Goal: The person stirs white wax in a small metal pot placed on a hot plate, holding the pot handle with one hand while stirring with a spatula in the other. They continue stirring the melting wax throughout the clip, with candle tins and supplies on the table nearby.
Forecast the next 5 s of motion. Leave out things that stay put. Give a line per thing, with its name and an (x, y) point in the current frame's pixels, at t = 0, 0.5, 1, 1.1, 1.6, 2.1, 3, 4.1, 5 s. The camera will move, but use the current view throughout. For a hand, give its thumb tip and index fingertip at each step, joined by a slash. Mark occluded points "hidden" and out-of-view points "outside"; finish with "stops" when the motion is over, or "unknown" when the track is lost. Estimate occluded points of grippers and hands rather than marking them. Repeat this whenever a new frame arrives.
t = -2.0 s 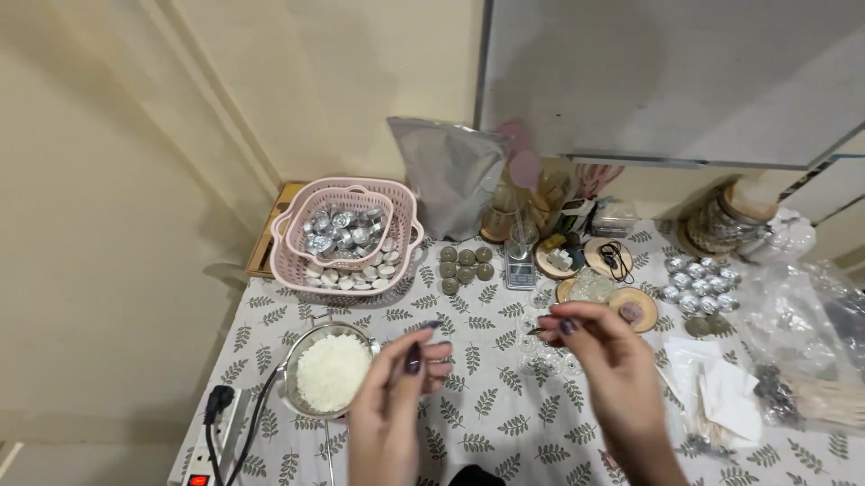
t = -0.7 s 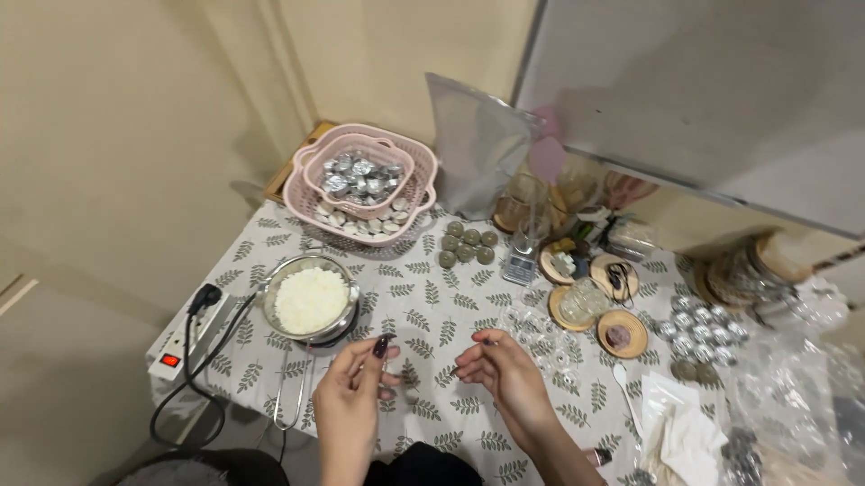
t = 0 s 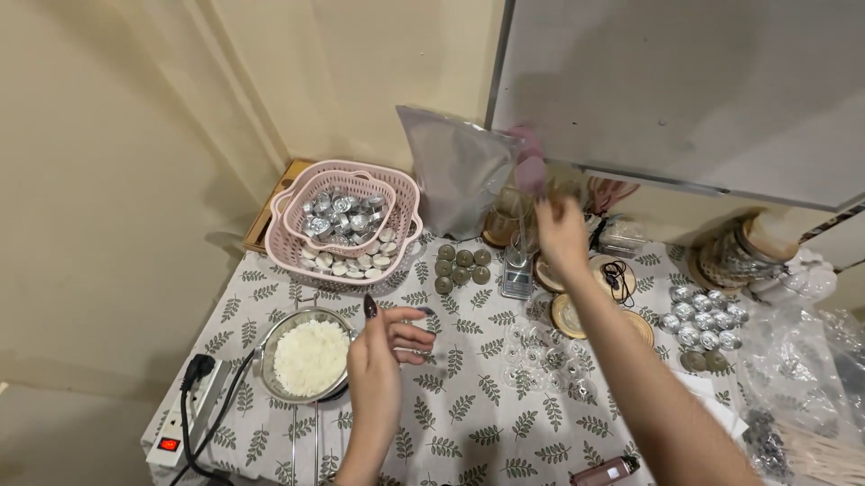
pink spatula with wooden handle: (523, 182) (519, 174) (546, 178) (572, 159) (447, 382) (340, 407) (394, 410) (348, 317) (350, 330)
left hand: (372, 309)/(419, 320) (353, 318)/(375, 311) (354, 309)/(371, 300) (354, 313)/(367, 301) (449, 372)/(440, 331) (300, 353)/(343, 342) (296, 365)/(314, 361) (321, 401)/(324, 420) (319, 404)/(320, 412)
right hand: (543, 206)/(540, 209) (552, 160)/(551, 156) (568, 160)/(569, 152) (598, 152)/(599, 144) (469, 352)/(469, 331) (396, 440)/(386, 382) (354, 393)/(341, 400) (331, 314)/(324, 316) (342, 328)/(334, 330)

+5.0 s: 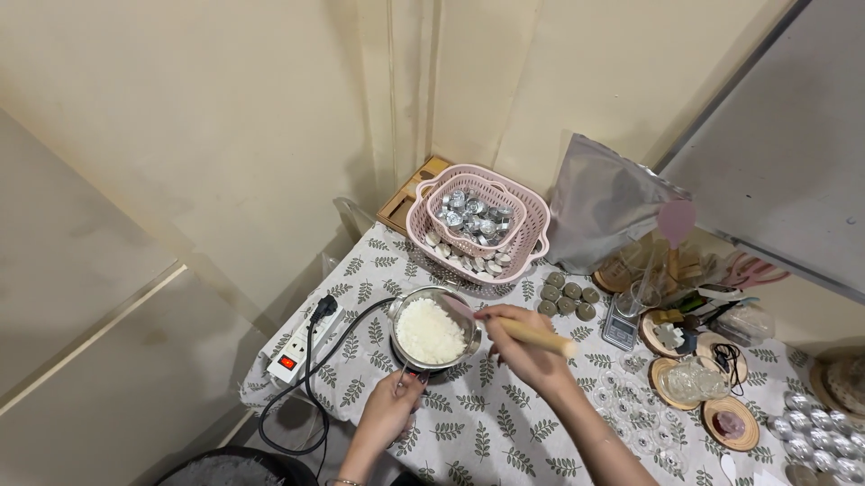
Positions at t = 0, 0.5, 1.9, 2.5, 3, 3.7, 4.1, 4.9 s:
pink spatula with wooden handle: (503, 325) (478, 313) (485, 348) (474, 357) (479, 366) (472, 371) (472, 366) (470, 357)
small metal pot of white wax: (434, 328) (430, 328) (431, 340) (414, 333) (415, 328) (415, 330) (412, 328) (408, 340)
left hand: (419, 384)/(416, 392) (417, 382)/(415, 390) (396, 382)/(390, 389) (375, 374)/(368, 379) (352, 319)/(361, 357) (373, 384)/(361, 379) (373, 381)/(356, 383) (364, 383)/(350, 381)
right hand: (487, 321)/(472, 321) (474, 313)/(463, 313) (464, 346)/(459, 348) (464, 350)/(454, 350) (469, 362)/(460, 359) (472, 363)/(461, 364) (470, 355)/(458, 358) (458, 349)/(447, 351)

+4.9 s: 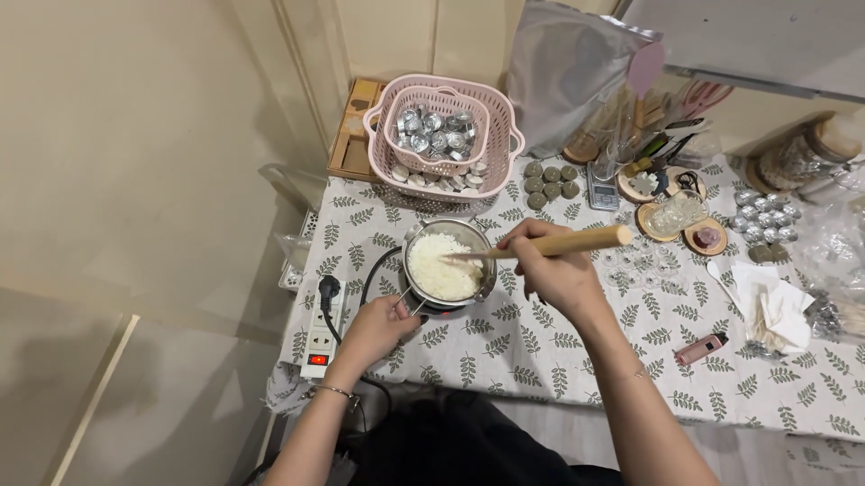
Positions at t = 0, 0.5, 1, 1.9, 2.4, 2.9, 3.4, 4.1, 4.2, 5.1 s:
pink spatula with wooden handle: (524, 250) (505, 240) (493, 236) (484, 219) (488, 213) (502, 212) (512, 220) (512, 239) (507, 239) (515, 237)
left hand: (416, 323)/(401, 328) (418, 321)/(403, 326) (418, 320)/(404, 325) (435, 318)/(419, 328) (430, 310)/(424, 322) (424, 312)/(420, 325) (424, 313)/(418, 326) stops
right hand: (511, 247)/(497, 255) (500, 234)/(490, 241) (484, 235)/(475, 242) (468, 216)/(466, 230) (472, 213)/(468, 229) (495, 201)/(494, 219) (509, 208)/(504, 225) (505, 224)/(505, 242) stops

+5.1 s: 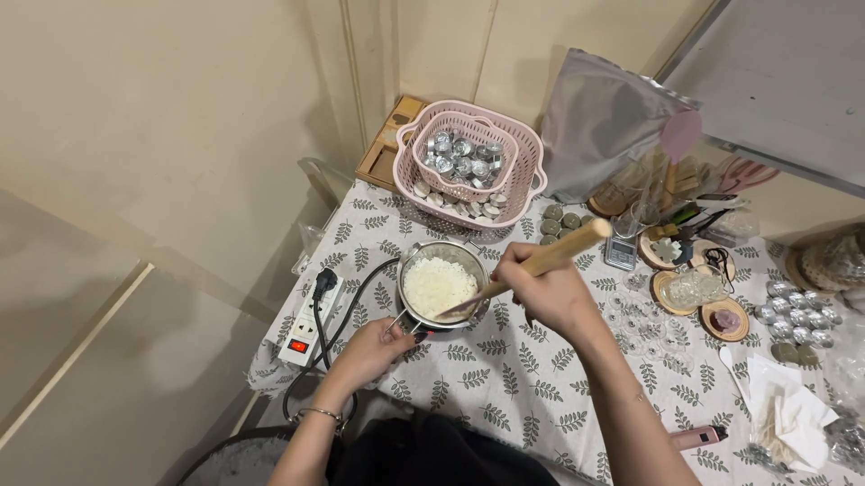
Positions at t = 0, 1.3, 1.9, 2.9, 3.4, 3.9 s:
pink spatula with wooden handle: (511, 278) (501, 288) (498, 292) (482, 299) (487, 307) (493, 299)
right hand: (500, 266)/(499, 281) (490, 279)/(487, 291) (489, 282)/(486, 296) (476, 289)/(473, 301) (485, 297)/(480, 307) (487, 295)/(481, 303)

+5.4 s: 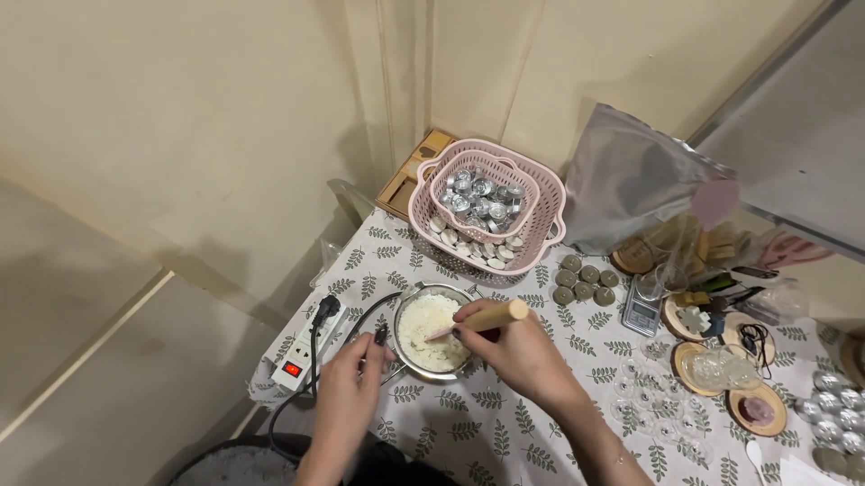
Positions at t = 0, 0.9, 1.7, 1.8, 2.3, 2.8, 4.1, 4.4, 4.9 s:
pink spatula with wooden handle: (469, 324) (454, 314) (474, 293) (486, 303) (479, 303) (480, 303) (477, 279) (467, 293) (482, 298)
left hand: (381, 348)/(381, 346) (459, 328)/(447, 297) (418, 352)/(393, 317) (419, 379)/(384, 336) (400, 375)/(384, 351) (405, 375)/(389, 361) (407, 374)/(394, 367) stops
right hand: (464, 331)/(461, 327) (463, 335)/(451, 314) (473, 308)/(467, 293) (475, 314)/(471, 302) (472, 312)/(467, 305) (469, 314)/(461, 307) (458, 297)/(456, 296) (453, 302)/(449, 301) (468, 314)/(468, 315)

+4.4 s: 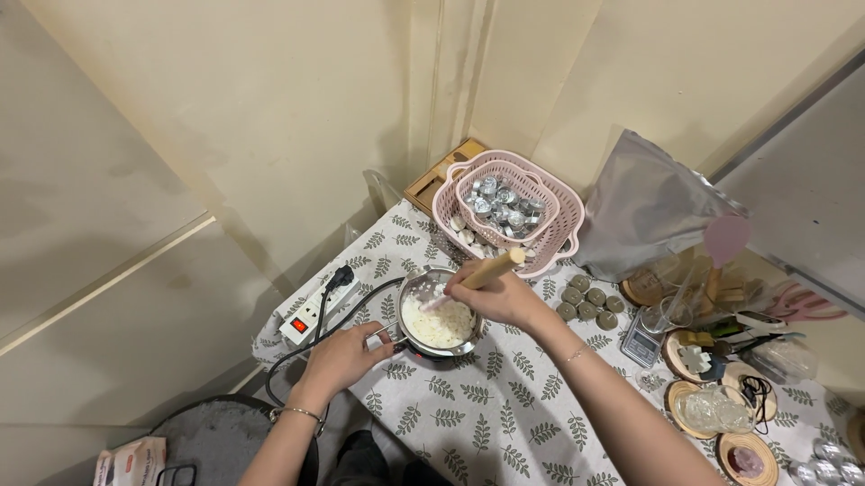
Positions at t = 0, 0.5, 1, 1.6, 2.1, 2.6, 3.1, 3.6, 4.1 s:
right hand: (452, 287)/(449, 287) (465, 302)/(465, 304) (454, 292)/(450, 295) (461, 304)/(459, 309) (457, 297)/(454, 303) (459, 299)/(460, 312) stops

